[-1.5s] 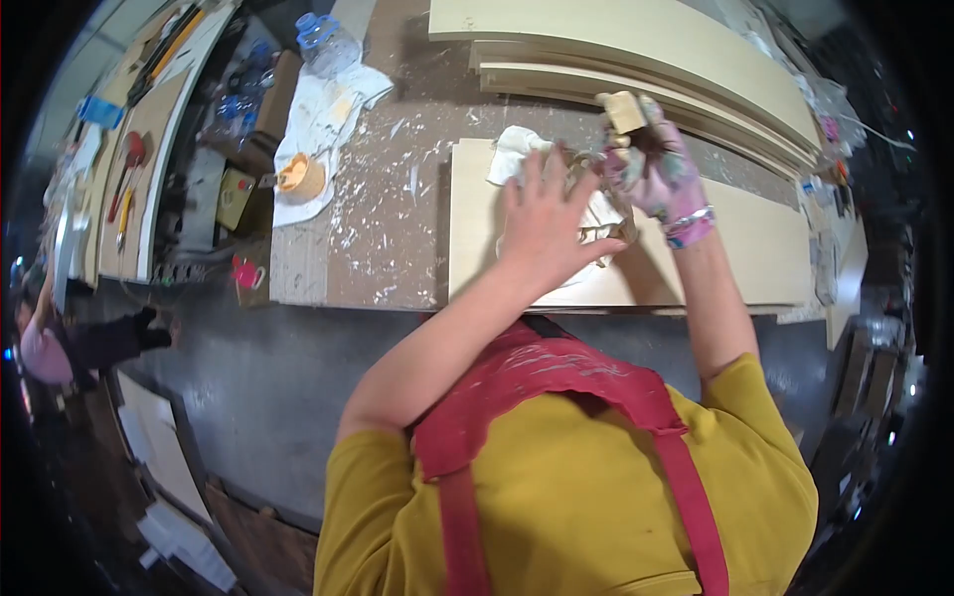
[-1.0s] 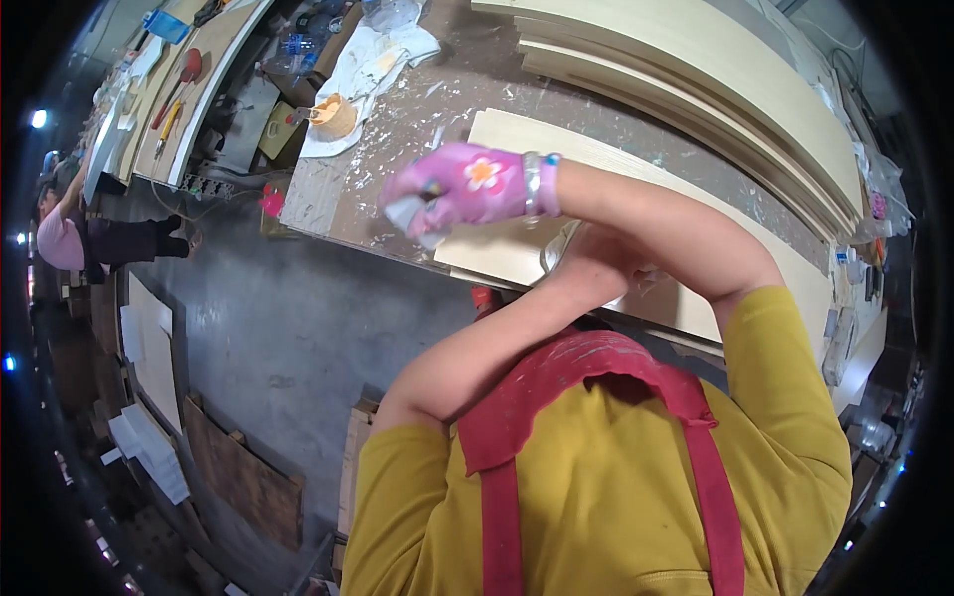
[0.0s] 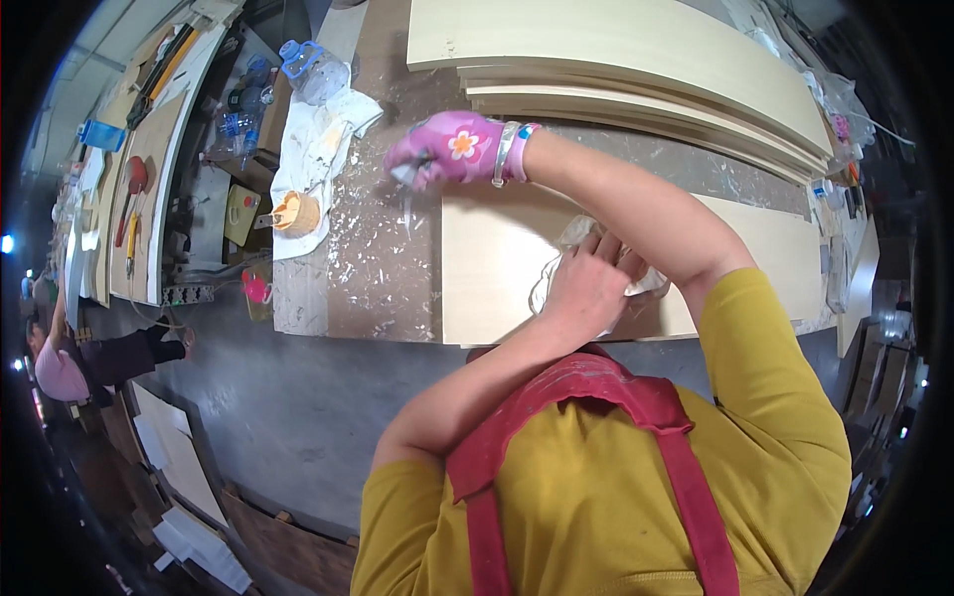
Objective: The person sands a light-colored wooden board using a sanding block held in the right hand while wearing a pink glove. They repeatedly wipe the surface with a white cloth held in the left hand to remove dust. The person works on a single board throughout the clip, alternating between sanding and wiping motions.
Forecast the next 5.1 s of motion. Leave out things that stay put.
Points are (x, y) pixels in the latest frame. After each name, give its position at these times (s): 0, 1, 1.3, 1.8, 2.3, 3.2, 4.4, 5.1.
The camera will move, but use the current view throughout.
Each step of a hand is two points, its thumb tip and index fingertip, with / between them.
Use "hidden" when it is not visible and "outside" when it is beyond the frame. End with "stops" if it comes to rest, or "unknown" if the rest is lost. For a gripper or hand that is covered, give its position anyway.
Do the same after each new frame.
white cloth: (599, 265) (540, 295) (600, 277) (641, 247) (677, 234) (536, 194) (406, 280) (484, 290)
gray and yellow sanding block: (408, 173) (570, 139) (679, 156) (785, 186) (836, 223) (807, 269) (814, 259) (810, 254)
left hand: (638, 293)/(635, 258) (556, 326)/(568, 292) (605, 291)/(611, 262) (634, 247)/(646, 224) (676, 228)/(679, 213) (549, 190)/(537, 168) (411, 279)/(383, 271) (489, 298)/(460, 287)
right hand: (415, 180)/(388, 173) (563, 155)/(579, 135) (677, 168)/(685, 155) (781, 201)/(785, 194) (844, 222)/(844, 219) (816, 278)/(816, 268) (824, 267)/(821, 259) (807, 265)/(812, 251)

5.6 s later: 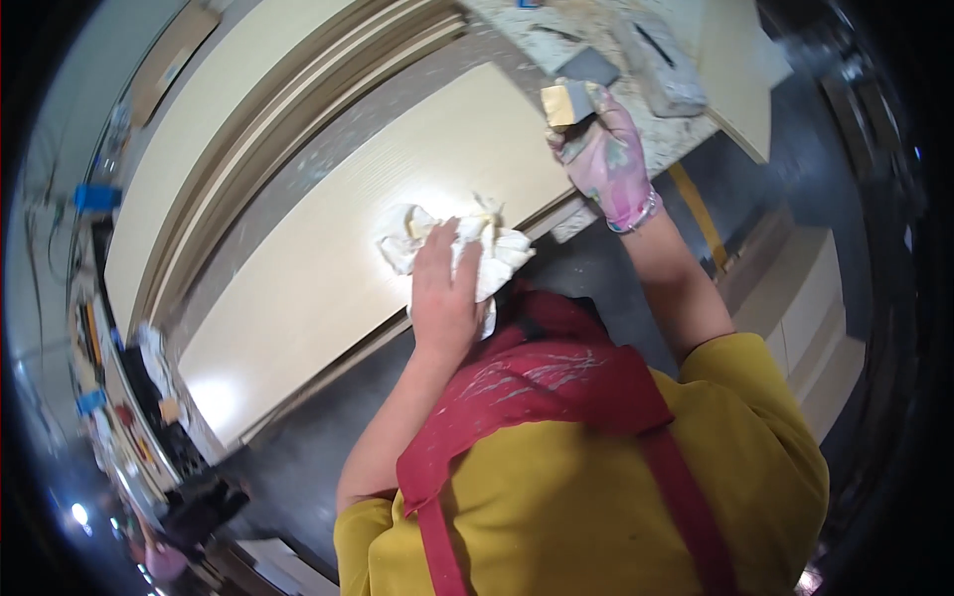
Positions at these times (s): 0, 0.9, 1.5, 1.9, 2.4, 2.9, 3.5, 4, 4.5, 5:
white cloth: (455, 253) (493, 74) (267, 289) (265, 253) (216, 341) (335, 365) (319, 233) (457, 134) (439, 82) (395, 190)
gray and yellow sanding block: (568, 103) (596, 210) (485, 208) (480, 186) (707, 53) (602, 87) (589, 98) (522, 43) (571, 58) (506, 60)
light wooden board: (373, 246) (373, 246) (397, 247) (383, 257) (358, 225) (374, 238) (381, 236) stops
left hand: (478, 281)/(474, 245) (494, 68)/(488, 50) (270, 301)/(253, 259) (268, 252)/(265, 230) (213, 366)/(201, 321) (335, 380)/(338, 364) (335, 255)/(307, 221) (457, 162)/(468, 116) (437, 81)/(429, 71) (392, 219)/(383, 187)
right hand: (606, 90)/(572, 83) (628, 190)/(605, 177) (504, 185)/(477, 175) (494, 161)/(471, 150) (717, 71)/(686, 44) (623, 83)/(593, 74) (623, 92)/(598, 83) (519, 30)/(528, 25) (581, 44)/(580, 41) (506, 59)/(502, 37)

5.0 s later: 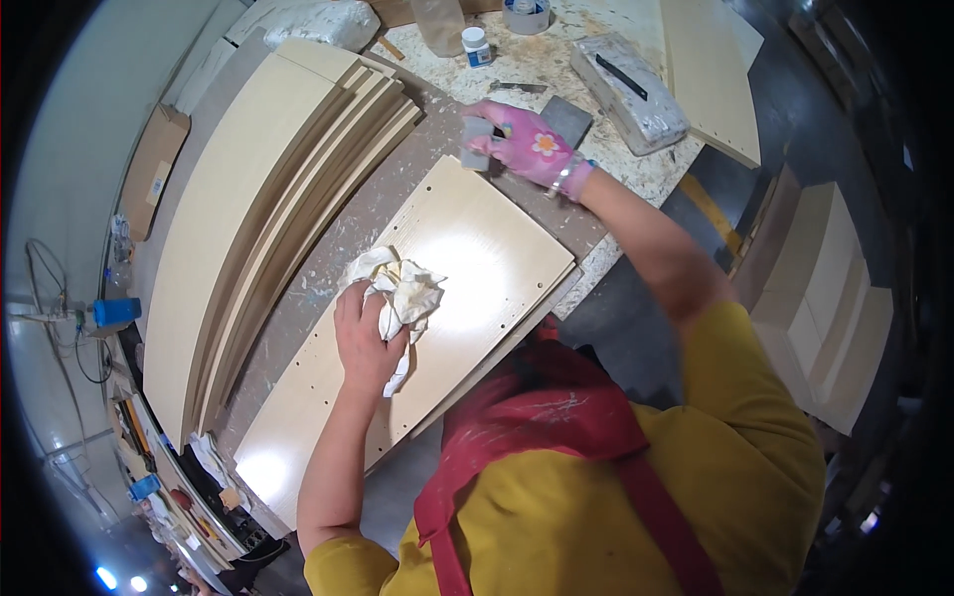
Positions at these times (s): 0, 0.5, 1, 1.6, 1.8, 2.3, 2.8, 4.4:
white cloth: (398, 298) (396, 295) (391, 290) (361, 308) (288, 368) (268, 417) (271, 419) (273, 450)
gray and yellow sanding block: (477, 143) (505, 168) (617, 256) (583, 290) (582, 272) (507, 362) (383, 466) (277, 502)
left hand: (402, 324)/(386, 299) (397, 322)/(381, 297) (390, 314)/(374, 290) (347, 308)/(332, 274) (279, 378)/(269, 351) (274, 433)/(256, 412) (275, 430)/(257, 412) (276, 451)/(261, 438)
right hand: (476, 145)/(468, 116) (506, 169)/(496, 139) (620, 261)/(618, 223) (575, 301)/(597, 274) (571, 278)/(598, 254) (498, 367)/(521, 342) (377, 477)/(383, 460) (272, 507)/(266, 485)

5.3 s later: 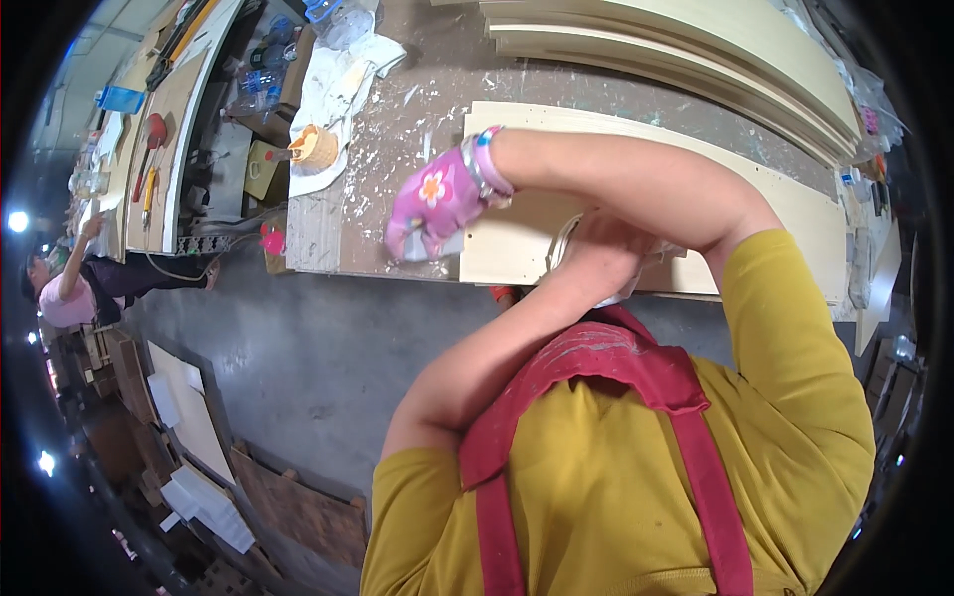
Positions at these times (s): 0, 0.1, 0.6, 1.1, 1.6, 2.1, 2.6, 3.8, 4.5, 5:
white cloth: (614, 256) (618, 240) (622, 225) (566, 248) (596, 228) (716, 208) (727, 194) (702, 135) (434, 109) (422, 144)
gray and yellow sanding block: (429, 243) (434, 201) (456, 58) (473, 82) (706, 118) (811, 161) (855, 221) (817, 271) (817, 265) (819, 255)
left hand: (650, 249)/(662, 221) (651, 247)/(668, 215) (634, 261)/(652, 222) (611, 269)/(627, 234) (585, 255)/(613, 222) (702, 220)/(724, 193) (723, 201)/(732, 170) (709, 142)/(699, 120) (431, 105)/(416, 75) (420, 141)/(400, 136)
right hand: (435, 243)/(405, 254) (442, 202)/(405, 213) (459, 71)/(450, 49) (469, 88)/(486, 72) (701, 122)/(711, 111) (818, 160)/(804, 169) (860, 215)/(852, 214) (828, 268)/(825, 253) (834, 264)/(831, 253) (836, 259)/(833, 246)

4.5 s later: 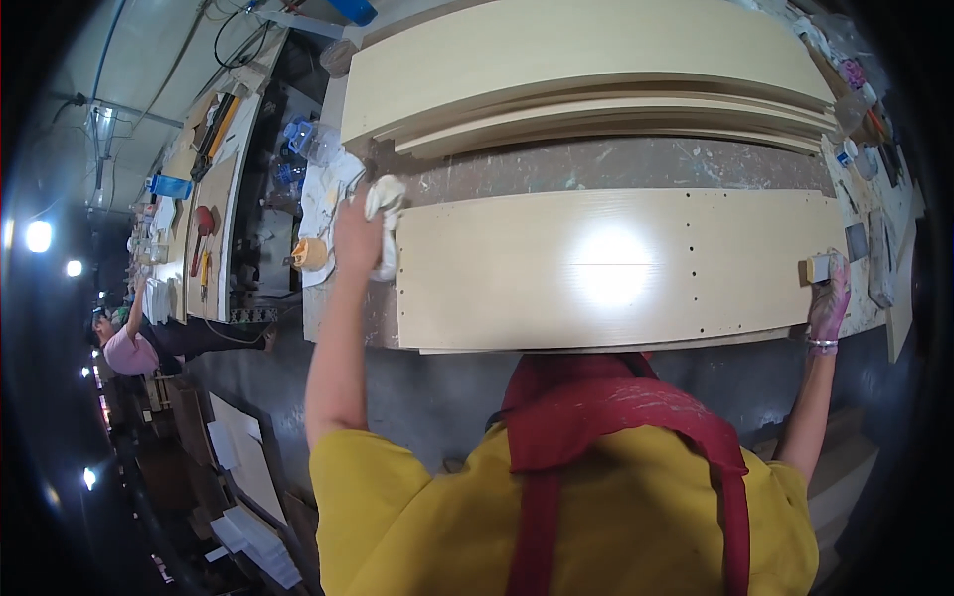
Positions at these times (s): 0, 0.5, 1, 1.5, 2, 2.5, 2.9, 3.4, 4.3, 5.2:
white cloth: (385, 218) (380, 247) (388, 319) (449, 295) (632, 312) (475, 289) (501, 295) (699, 325) (833, 303) (787, 172)
gray and yellow sanding block: (817, 270) (822, 256) (827, 255) (828, 259) (835, 262) (838, 271) (835, 267) (841, 270) (856, 370) (844, 364)
left hand: (380, 216)/(366, 192) (376, 247)/(365, 242) (386, 315)/(376, 306) (455, 315)/(439, 290) (599, 328)/(601, 289) (490, 292)/(464, 276) (485, 293)/(466, 285) (720, 314)/(720, 283) (824, 317)/(842, 300) (797, 168)/(777, 162)
right hand: (836, 263)/(832, 250) (841, 255)/(837, 240) (844, 257)/(845, 246) (843, 252)/(830, 238) (849, 252)/(832, 241) (852, 258)/(836, 249) (850, 256)/(832, 243) (854, 262)/(835, 250) (869, 368)/(861, 349) (857, 364)/(850, 346)

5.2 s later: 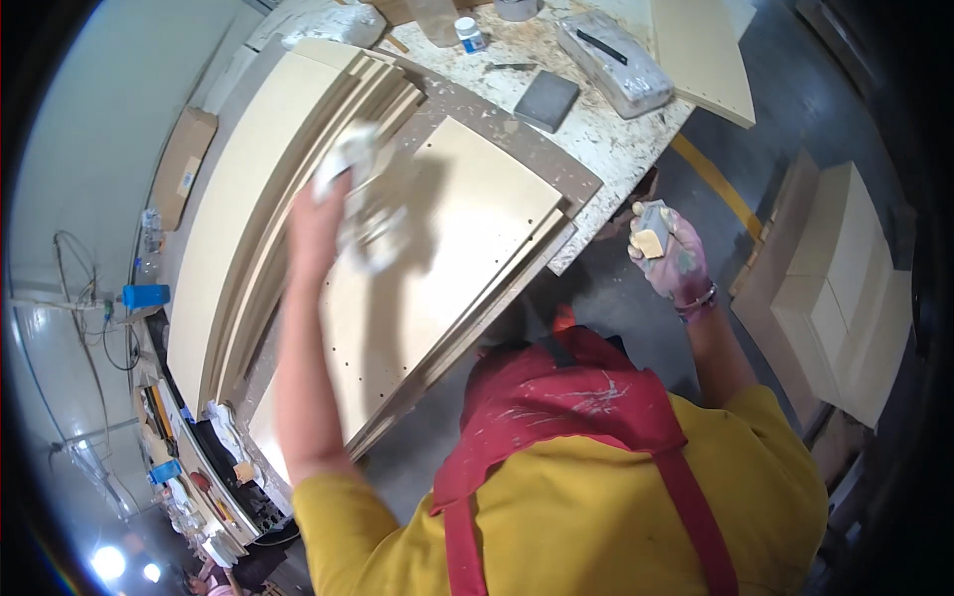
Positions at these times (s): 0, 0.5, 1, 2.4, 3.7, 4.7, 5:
white cloth: (362, 194) (309, 325) (292, 374) (261, 360) (333, 437) (301, 372) (265, 489)
gray and yellow sanding block: (650, 231) (563, 138) (542, 129) (462, 175) (414, 185) (429, 178) (445, 178)
light wooden board: (241, 194) (241, 194) (241, 194) (239, 229) (330, 321) (408, 307) (403, 326)
left hand: (355, 187)/(353, 194) (318, 343)/(304, 327) (293, 378)/(287, 354) (220, 336)/(237, 326) (300, 417)/(314, 415) (298, 390)/(279, 384) (247, 487)/(255, 484)
right hand: (673, 211)/(643, 205) (584, 123)/(561, 114) (561, 111)/(553, 104) (482, 146)/(459, 144) (414, 168)/(370, 161) (439, 158)/(409, 166) (458, 152)/(433, 157)

